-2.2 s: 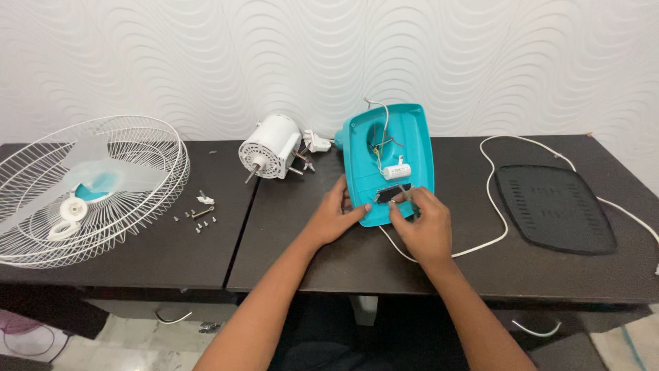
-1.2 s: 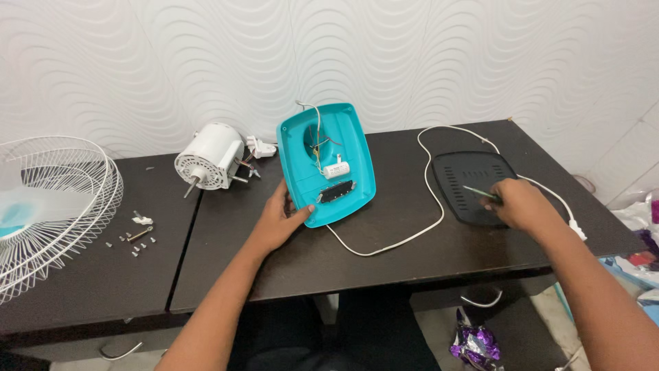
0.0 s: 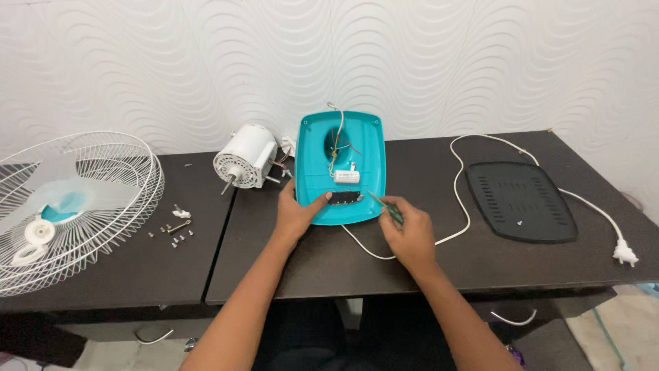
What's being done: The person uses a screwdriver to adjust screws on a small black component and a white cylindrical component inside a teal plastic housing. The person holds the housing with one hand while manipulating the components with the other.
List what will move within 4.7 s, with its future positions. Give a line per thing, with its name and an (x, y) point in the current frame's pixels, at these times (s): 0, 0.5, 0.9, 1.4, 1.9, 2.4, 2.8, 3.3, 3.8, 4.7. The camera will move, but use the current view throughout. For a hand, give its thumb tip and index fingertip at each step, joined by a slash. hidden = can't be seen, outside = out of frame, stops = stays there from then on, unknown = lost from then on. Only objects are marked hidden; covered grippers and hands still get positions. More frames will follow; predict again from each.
teal plastic fan base housing: (341, 167) (344, 168) (345, 169) (355, 174) (347, 169) stops
green-handled screwdriver: (389, 208) (391, 211) (387, 210) (372, 220) (392, 207) (394, 214) (384, 204) (377, 201) (377, 203) (393, 215)
left hand: (328, 195)/(315, 179) (334, 200)/(316, 174) stops
right hand: (383, 211)/(384, 200) (383, 211)/(384, 204) (380, 210)/(383, 202) (385, 224)/(376, 213) (387, 204)/(388, 215) (389, 211)/(389, 208) stops

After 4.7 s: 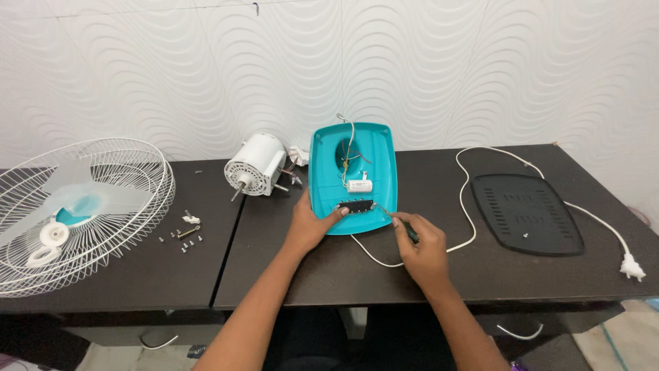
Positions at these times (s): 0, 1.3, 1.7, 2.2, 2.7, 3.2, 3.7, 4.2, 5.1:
green-handled screwdriver: (401, 224) (396, 213) stops
right hand: (396, 221)/(394, 215) (395, 220)/(397, 213) (404, 220)/(400, 203) (404, 221)/(406, 207) (406, 219)/(404, 204) (403, 222)/(404, 211) (406, 222)/(407, 212) (410, 221)/(410, 212) (402, 221)/(405, 213)

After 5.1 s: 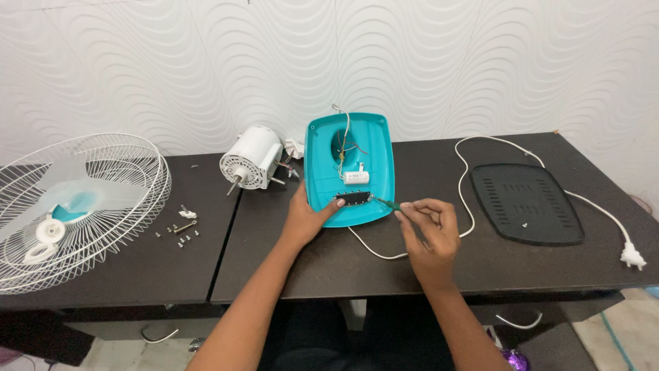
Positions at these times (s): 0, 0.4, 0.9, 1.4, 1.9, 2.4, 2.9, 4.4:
green-handled screwdriver: (392, 204) (392, 203) (393, 204) (394, 204) (393, 204) (393, 204) (398, 219) (399, 212)

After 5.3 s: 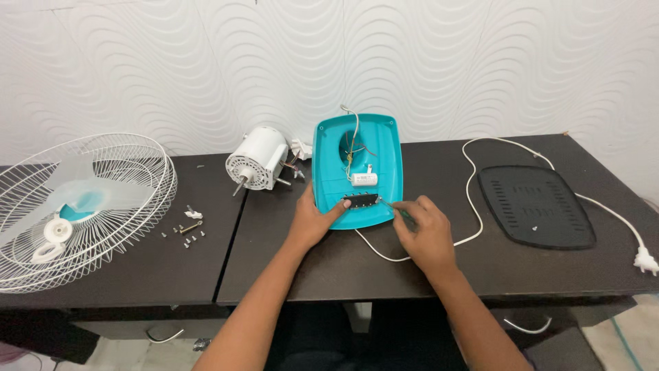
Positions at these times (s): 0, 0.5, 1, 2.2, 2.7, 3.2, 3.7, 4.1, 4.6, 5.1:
green-handled screwdriver: (402, 212) (390, 202) (390, 201) (391, 202) (394, 205) (395, 208) (394, 197) (391, 199) (495, 203) (558, 230)
small silver screw: (380, 199) (379, 198) (379, 198) (379, 198) (378, 198) (379, 199) (379, 199) (380, 200) (476, 202) (547, 232)
right hand: (395, 212)/(395, 203) (391, 207)/(396, 206) (391, 204)/(400, 209) (394, 204)/(403, 211) (396, 211)/(398, 201) (401, 215)/(404, 210) (378, 203)/(391, 206) (379, 204)/(389, 201) (477, 206)/(481, 202) (549, 234)/(557, 230)

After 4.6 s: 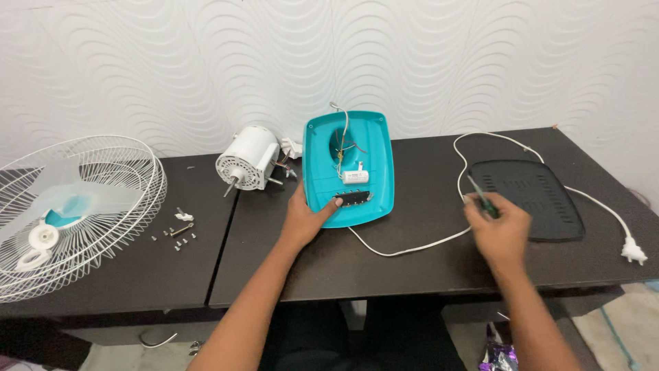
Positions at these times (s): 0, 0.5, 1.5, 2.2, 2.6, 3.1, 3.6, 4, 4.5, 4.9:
green-handled screwdriver: (485, 200) (547, 225) (433, 183) (393, 186) (384, 190) (380, 193) (367, 177) (359, 173) (356, 173) (363, 178)
small silver screw: (466, 199) (535, 227) (527, 229) stops
left hand: (339, 201)/(323, 176) (337, 200)/(321, 178) (320, 189)/(287, 163) (308, 199)/(329, 175) (338, 196)/(327, 175) (338, 197)/(328, 175) (337, 199)/(331, 180) (335, 197)/(332, 181) (336, 196)/(331, 179) (334, 194)/(330, 176)
right hand: (468, 203)/(471, 199) (538, 230)/(546, 225) (442, 190)/(431, 180) (384, 182)/(388, 177) (379, 188)/(375, 180) (377, 191)/(372, 184) (367, 178)/(374, 179) (361, 176)/(367, 176) (372, 187)/(366, 174) (366, 181)/(372, 183)

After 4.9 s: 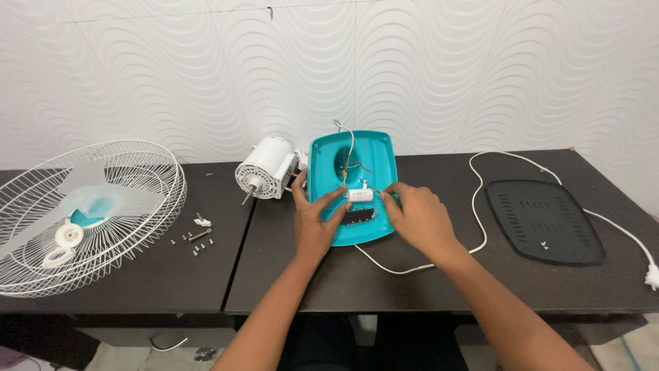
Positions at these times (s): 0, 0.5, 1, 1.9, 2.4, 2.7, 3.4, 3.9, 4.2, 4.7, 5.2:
green-handled screwdriver: (379, 192) (380, 190) (379, 189) (373, 186) (369, 184) stops
right hand: (382, 195)/(387, 197) (382, 192)/(385, 191) (380, 191)/(384, 191) (376, 188)/(381, 185) (384, 199)/(384, 199) (386, 194)/(380, 184) (384, 191)/(380, 182) (383, 193)/(382, 188) (384, 195)/(381, 191) (376, 188)/(380, 186) (372, 191)/(378, 184)

